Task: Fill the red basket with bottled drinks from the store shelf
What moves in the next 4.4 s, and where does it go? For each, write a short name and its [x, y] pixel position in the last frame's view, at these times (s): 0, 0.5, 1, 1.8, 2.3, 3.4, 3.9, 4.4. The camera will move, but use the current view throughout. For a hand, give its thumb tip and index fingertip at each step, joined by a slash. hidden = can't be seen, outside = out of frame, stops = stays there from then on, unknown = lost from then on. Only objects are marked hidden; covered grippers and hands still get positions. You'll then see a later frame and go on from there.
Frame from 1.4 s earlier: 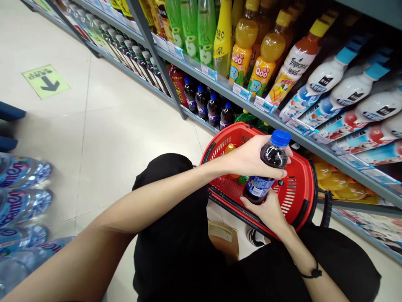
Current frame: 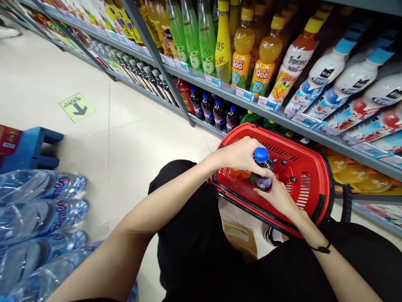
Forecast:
blue-capped cola bottle with blue label: [263, 170] [246, 188] [242, 184] [243, 185] [242, 184] hidden hidden hidden
left hand: [273, 176]/[262, 169] [246, 196]/[245, 186] [241, 191]/[240, 184] [241, 190]/[240, 184] [242, 186]/[240, 179] [242, 188]/[243, 182] [240, 184]/[238, 179] [243, 183]/[242, 178]
right hand: [256, 188]/[263, 174] [272, 196]/[275, 194] [280, 196]/[282, 194] [277, 197]/[279, 194] [275, 198]/[277, 195] stops

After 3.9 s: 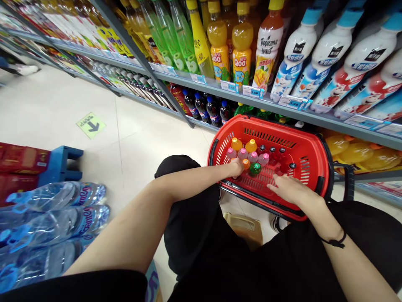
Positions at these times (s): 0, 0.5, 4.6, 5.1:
left hand: [240, 176]/[238, 172] [243, 175]/[241, 170] [235, 135]/[238, 137] [265, 104]/[266, 97]

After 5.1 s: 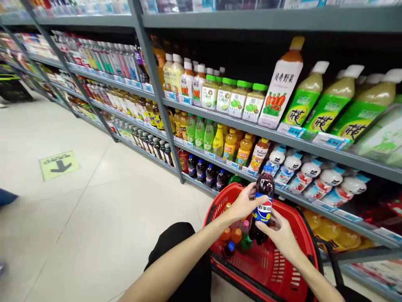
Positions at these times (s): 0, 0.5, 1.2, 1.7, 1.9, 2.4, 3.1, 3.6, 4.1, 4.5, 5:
blue-capped Pepsi bottle with blue and yellow label: [263, 204] [274, 208] [266, 211] [262, 217] [260, 223] [260, 218] [259, 230] stops
left hand: [268, 196]/[264, 185] [284, 212]/[275, 192] [284, 217]/[272, 195] [269, 206]/[273, 197] [262, 206]/[274, 204] [276, 219]/[268, 202] [272, 237]/[275, 216] [272, 242]/[276, 218] stops
right hand: [256, 221]/[259, 206] [259, 238]/[258, 226] [256, 238]/[261, 222] [264, 249]/[251, 239] [259, 262]/[248, 255] [250, 244]/[254, 234] [242, 270]/[245, 258] [241, 271]/[244, 258] [241, 269]/[243, 259] stops

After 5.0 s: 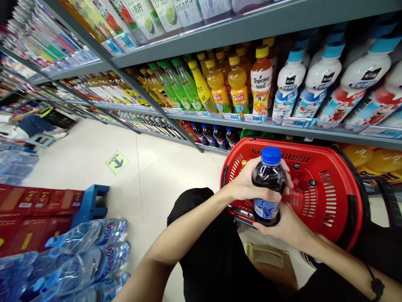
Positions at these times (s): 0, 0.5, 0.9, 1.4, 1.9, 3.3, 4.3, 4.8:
right hand: [254, 223]/[256, 213] [253, 223]/[257, 212] [254, 223]/[257, 211] [254, 223]/[257, 211] [254, 223]/[257, 210] [254, 223]/[256, 206] [254, 222]/[253, 200] [255, 222]/[253, 201]

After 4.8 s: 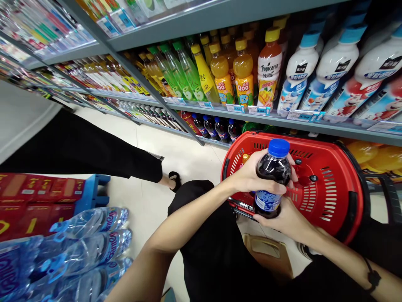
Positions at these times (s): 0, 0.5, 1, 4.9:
blue-capped Pepsi bottle with blue and yellow label: [272, 180] [266, 174] [277, 193] hidden
left hand: [284, 202]/[293, 167] [273, 171]/[271, 160] [285, 204]/[278, 192] [259, 173]/[263, 168]
right hand: [256, 214]/[254, 194] [271, 206]/[266, 182] [296, 197]/[301, 189] unknown

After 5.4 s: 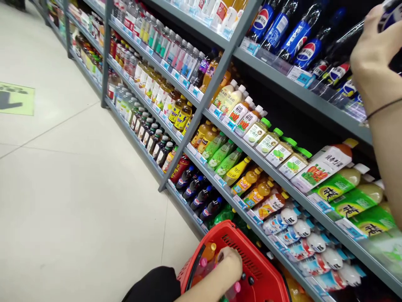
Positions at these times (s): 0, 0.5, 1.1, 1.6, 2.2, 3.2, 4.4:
black-capped Pepsi bottle with black label: [384, 20] [335, 166] [290, 298] [283, 283] [272, 285] [273, 297] [272, 298]
left hand: [230, 280]/[232, 269] [267, 237]/[263, 245] [308, 279]/[294, 276] [300, 265]/[290, 264] [288, 258]/[281, 257] [290, 270]/[293, 289] [290, 268]/[291, 290]

